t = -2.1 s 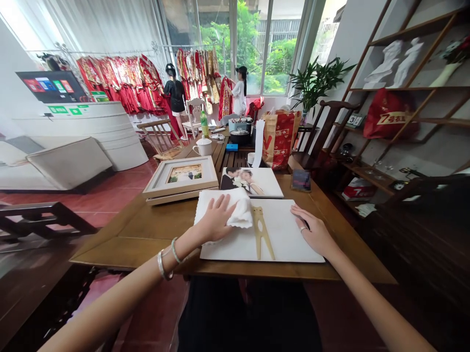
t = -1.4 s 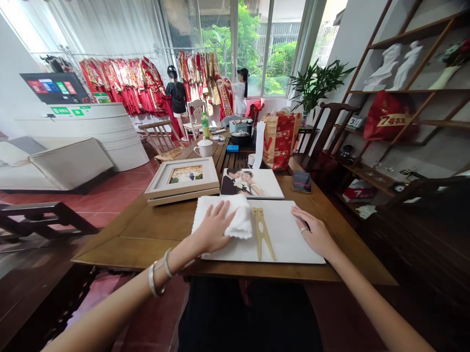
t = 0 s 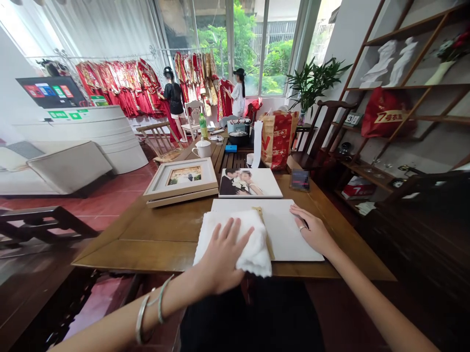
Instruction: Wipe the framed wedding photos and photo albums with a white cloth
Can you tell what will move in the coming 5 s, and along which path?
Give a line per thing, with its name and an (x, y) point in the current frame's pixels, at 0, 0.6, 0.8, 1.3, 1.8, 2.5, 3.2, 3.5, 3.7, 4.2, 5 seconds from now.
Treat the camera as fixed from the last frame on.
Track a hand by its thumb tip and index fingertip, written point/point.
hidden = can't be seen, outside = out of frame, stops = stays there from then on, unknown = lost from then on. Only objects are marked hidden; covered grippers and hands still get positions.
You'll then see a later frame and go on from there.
white cloth: (234, 242) (236, 240) (238, 247) (244, 225) (248, 219) (263, 234) (280, 258) (271, 221) (271, 210) (283, 252) (278, 246)
left hand: (237, 270)/(252, 230) (241, 268)/(255, 227) (241, 280)/(259, 235) (252, 247)/(261, 216) (262, 236)/(265, 209) (282, 260)/(283, 228) (303, 295)/(302, 245) (289, 240)/(285, 211) (289, 227)/(286, 203) (309, 288)/(304, 240) (299, 278)/(296, 234)
right hand: (295, 219)/(286, 210) (296, 219)/(287, 209) (296, 218)/(287, 211) (296, 218)/(287, 210) (296, 219)/(287, 210) (295, 218)/(287, 211) (296, 220)/(286, 211) (297, 221)/(289, 207) (298, 219)/(294, 203) (300, 215)/(292, 203) (296, 218)/(290, 206)

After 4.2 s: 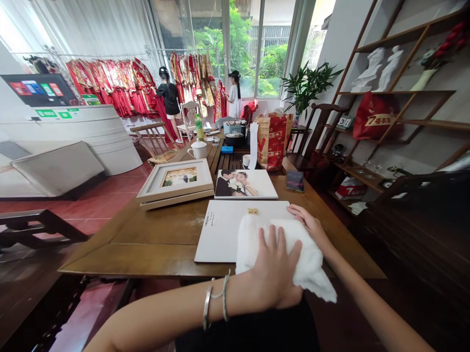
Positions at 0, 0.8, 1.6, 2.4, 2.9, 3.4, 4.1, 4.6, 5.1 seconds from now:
white cloth: (279, 254) (274, 249) (270, 233) (264, 225) (273, 275) (262, 226) (260, 219) (267, 262) (254, 222)
left hand: (305, 291)/(300, 242) (295, 281)/(292, 236) (292, 258)/(283, 219) (281, 247)/(275, 215) (295, 320)/(294, 258) (280, 250)/(277, 214) (276, 237)/(272, 209) (286, 298)/(285, 248) (268, 239)/(267, 212)
right hand: (295, 217)/(288, 205) (291, 220)/(286, 208) (290, 224)/(287, 208) (292, 224)/(283, 214) (289, 221)/(281, 213) (292, 226)/(282, 213) (291, 224)/(283, 215) stops

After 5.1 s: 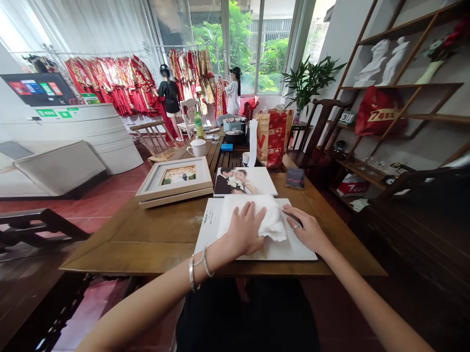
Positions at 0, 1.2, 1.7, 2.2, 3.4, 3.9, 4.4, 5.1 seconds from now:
white cloth: (250, 219) (225, 240) (223, 227) (224, 249) (221, 209) (219, 240) (217, 224) (217, 210)
left hand: (264, 236)/(264, 209) (238, 271)/(246, 232) (235, 241)/(240, 214) (224, 278)/(244, 243) (232, 218)/(238, 204) (227, 261)/(240, 242) (229, 237)/(235, 227) (228, 221)/(233, 207)

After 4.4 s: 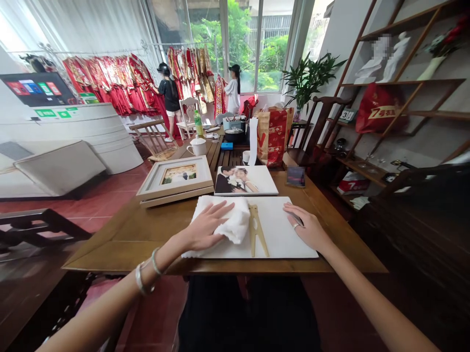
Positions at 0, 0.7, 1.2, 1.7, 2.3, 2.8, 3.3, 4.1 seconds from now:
white cloth: (219, 223) (218, 209) (226, 236) (242, 240) (252, 210) (267, 234) (263, 227) (257, 213)
left hand: (231, 236)/(236, 225) (230, 220)/(235, 206) (238, 255)/(245, 232) (249, 262)/(266, 229) (269, 224)/(270, 205) (286, 258)/(286, 227) (277, 250)/(284, 225) (268, 228)/(279, 209)

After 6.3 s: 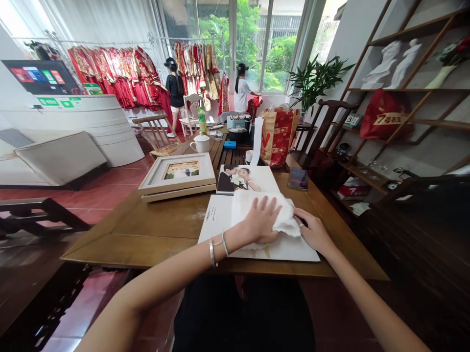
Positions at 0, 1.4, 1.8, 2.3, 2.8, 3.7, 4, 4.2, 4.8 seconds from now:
white cloth: (263, 214) (259, 215) (247, 208) (223, 209) (223, 227) (218, 212) (218, 212) (216, 237) (223, 209)
left hand: (279, 231)/(281, 207) (274, 232)/(275, 206) (259, 223)/(260, 205) (230, 224)/(234, 211) (230, 249)/(242, 222) (224, 225)/(232, 211) (219, 226)/(230, 210) (216, 257)/(235, 231) (228, 221)/(235, 204)

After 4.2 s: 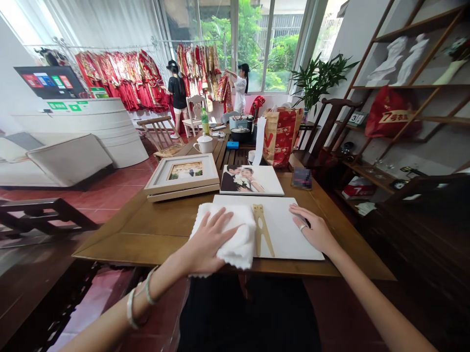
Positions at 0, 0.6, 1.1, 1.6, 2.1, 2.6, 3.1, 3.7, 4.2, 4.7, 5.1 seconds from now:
white cloth: (223, 237) (228, 209) (232, 244) (233, 209) (233, 244) (235, 214) (244, 225) (251, 241) (252, 212) (271, 259) (267, 212)
left hand: (223, 256)/(241, 231) (234, 220)/(241, 204) (235, 274)/(253, 236) (244, 221)/(245, 204) (233, 267)/(254, 233) (246, 227)/(250, 211) (253, 244)/(262, 214) (260, 271)/(273, 231) (266, 227)/(270, 205) (286, 294)/(296, 245) (284, 228)/(284, 204)

